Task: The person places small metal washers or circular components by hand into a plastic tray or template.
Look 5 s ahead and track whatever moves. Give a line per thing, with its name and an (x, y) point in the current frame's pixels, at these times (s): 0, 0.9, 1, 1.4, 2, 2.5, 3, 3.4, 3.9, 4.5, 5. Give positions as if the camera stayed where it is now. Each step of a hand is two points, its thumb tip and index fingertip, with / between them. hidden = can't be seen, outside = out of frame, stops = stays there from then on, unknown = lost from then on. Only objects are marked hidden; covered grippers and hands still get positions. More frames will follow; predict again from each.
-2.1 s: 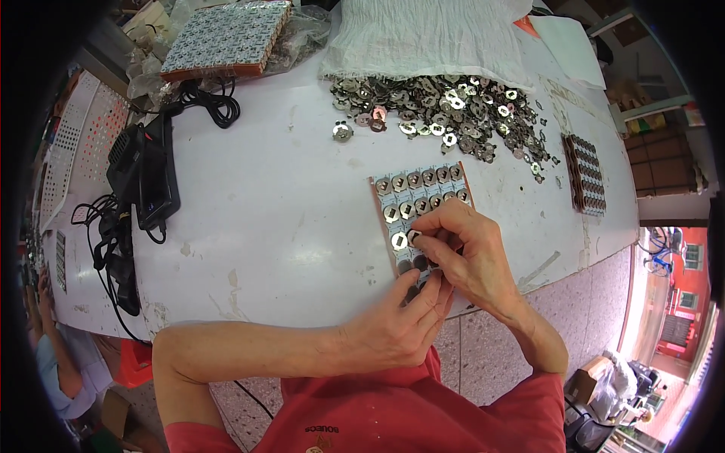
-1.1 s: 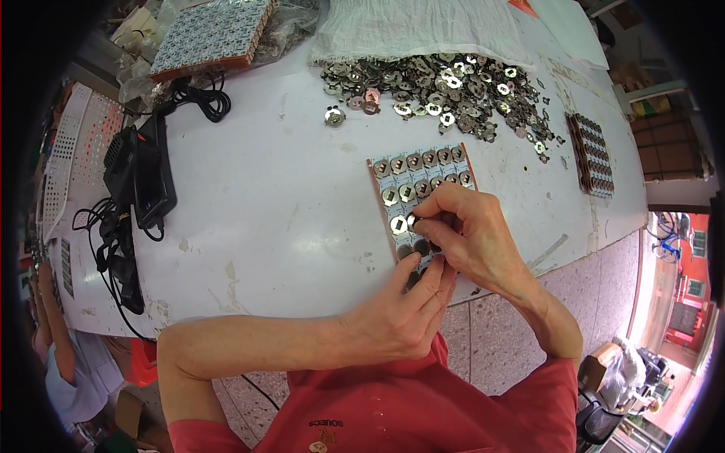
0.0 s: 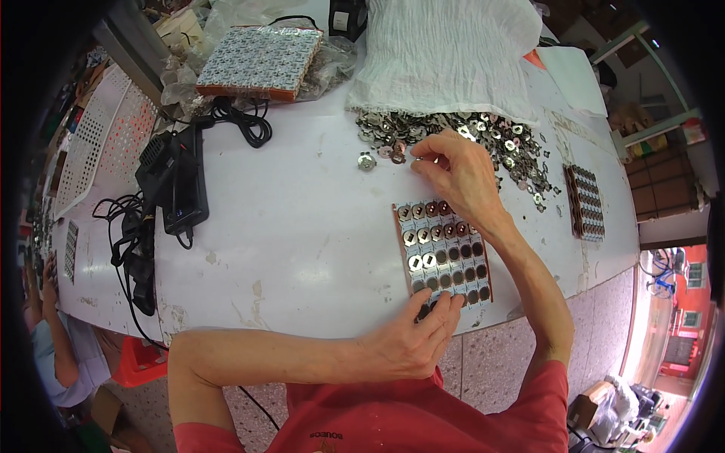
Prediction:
silver metal disc clip: (417, 160) (453, 252) (451, 253) (438, 258) stops
silver metal disc clip: (366, 162) (366, 162) (366, 162) (366, 162) (366, 162) (366, 162) (366, 162) (366, 162) (366, 162) (386, 164) (444, 222)
right hand: (417, 168)/(417, 156) (458, 250)/(451, 248) (456, 254)/(448, 249) (443, 259)/(440, 250) (443, 258)/(444, 249) (446, 260)/(445, 254) (447, 259)/(445, 256) (449, 257)/(448, 250) (395, 182)/(395, 169) (388, 172)/(387, 161) (447, 221)/(432, 215)

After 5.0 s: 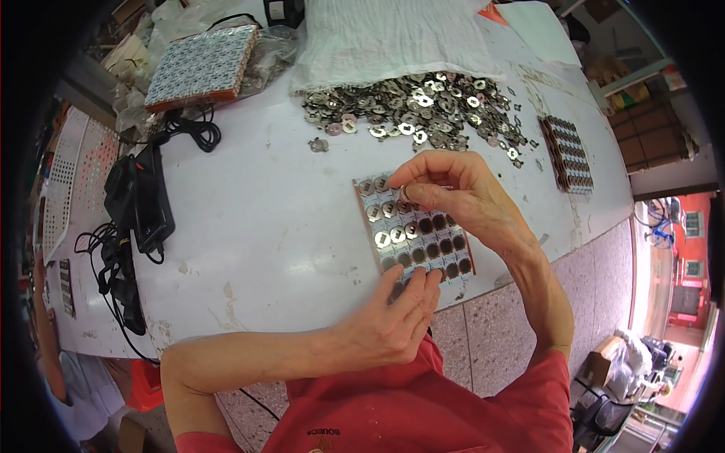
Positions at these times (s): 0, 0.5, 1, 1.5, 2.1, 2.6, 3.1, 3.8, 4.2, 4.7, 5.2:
silver metal disc clip: (404, 191) (428, 218) (424, 227) stops
silver metal disc clip: (318, 145) (318, 145) (318, 145) (318, 145) (318, 145) (320, 140) (349, 136) (448, 213) (442, 218) (436, 221) (437, 224)
right hand: (409, 190)/(394, 186) (431, 223)/(425, 215) (427, 229)/(426, 223) (428, 228)/(429, 222) (435, 228)/(430, 216) (330, 152)/(325, 136) (350, 141)/(349, 135) (448, 211)/(437, 201) (443, 216)/(438, 212) (440, 221)/(439, 214) (441, 228)/(440, 219)

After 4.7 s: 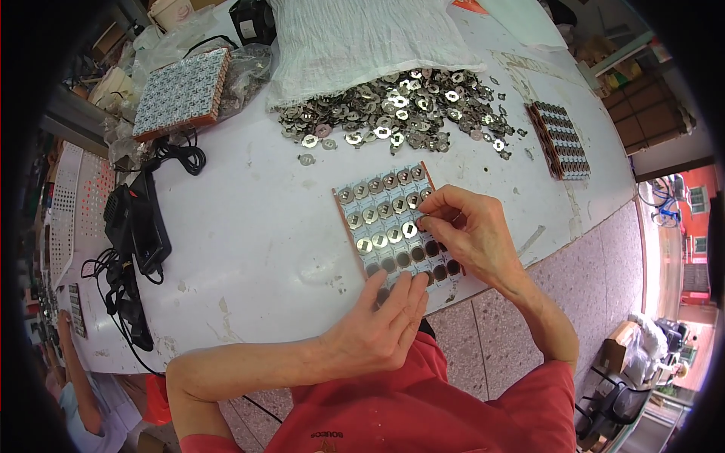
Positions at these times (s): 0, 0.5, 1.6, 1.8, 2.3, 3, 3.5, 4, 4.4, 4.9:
silver metal disc clip: (306, 160) (306, 160) (309, 153) (328, 152) (418, 195) (444, 206) (437, 219) stops
left hand: (398, 327)/(412, 299) (397, 327)/(412, 300) (413, 322)/(423, 291) (414, 323)/(425, 292) (400, 324)/(413, 298) stops
right hand: (427, 222)/(426, 214) (429, 229)/(427, 219) (312, 160)/(323, 147) (334, 155)/(335, 145) (423, 198)/(417, 192) (452, 209)/(443, 203) (440, 219)/(435, 209) (441, 226)/(441, 215) stops

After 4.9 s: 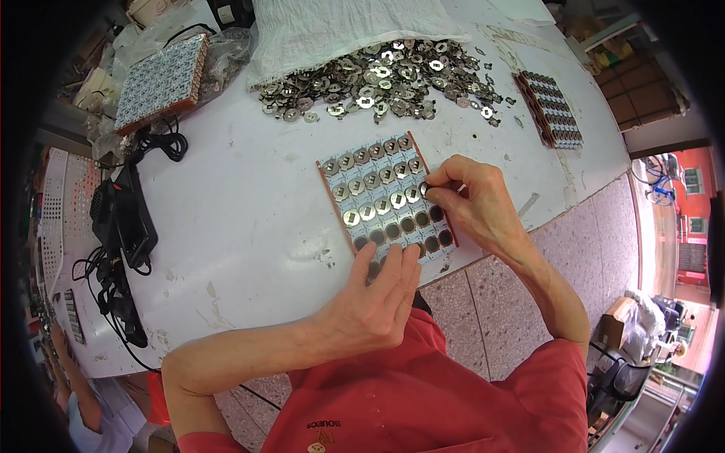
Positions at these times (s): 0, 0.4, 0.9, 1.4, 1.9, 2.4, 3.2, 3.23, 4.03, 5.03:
silver metal disc clip: (426, 189) (426, 186) (427, 180) (427, 174) stops
silver metal disc clip: (310, 117) (310, 117) (310, 117) (315, 120) (330, 118) (360, 156) (373, 231) (373, 232) (379, 237) (371, 237)
left hand: (389, 301)/(404, 271) (391, 298)/(405, 267) (409, 299)/(424, 259) (409, 292)/(415, 264) (406, 294)/(415, 266) (404, 296)/(412, 267) (397, 299)/(416, 266) (397, 299)/(415, 266) (397, 303)/(412, 276) (395, 307)/(410, 279)
right hand: (433, 194)/(432, 185) (435, 193)/(431, 179) (346, 128)/(341, 113) (320, 118)/(322, 114) (341, 108)/(317, 106) (366, 154)/(347, 145) (383, 231)/(381, 222) (383, 231)/(381, 222) (388, 239)/(386, 228) (386, 239)/(387, 235)

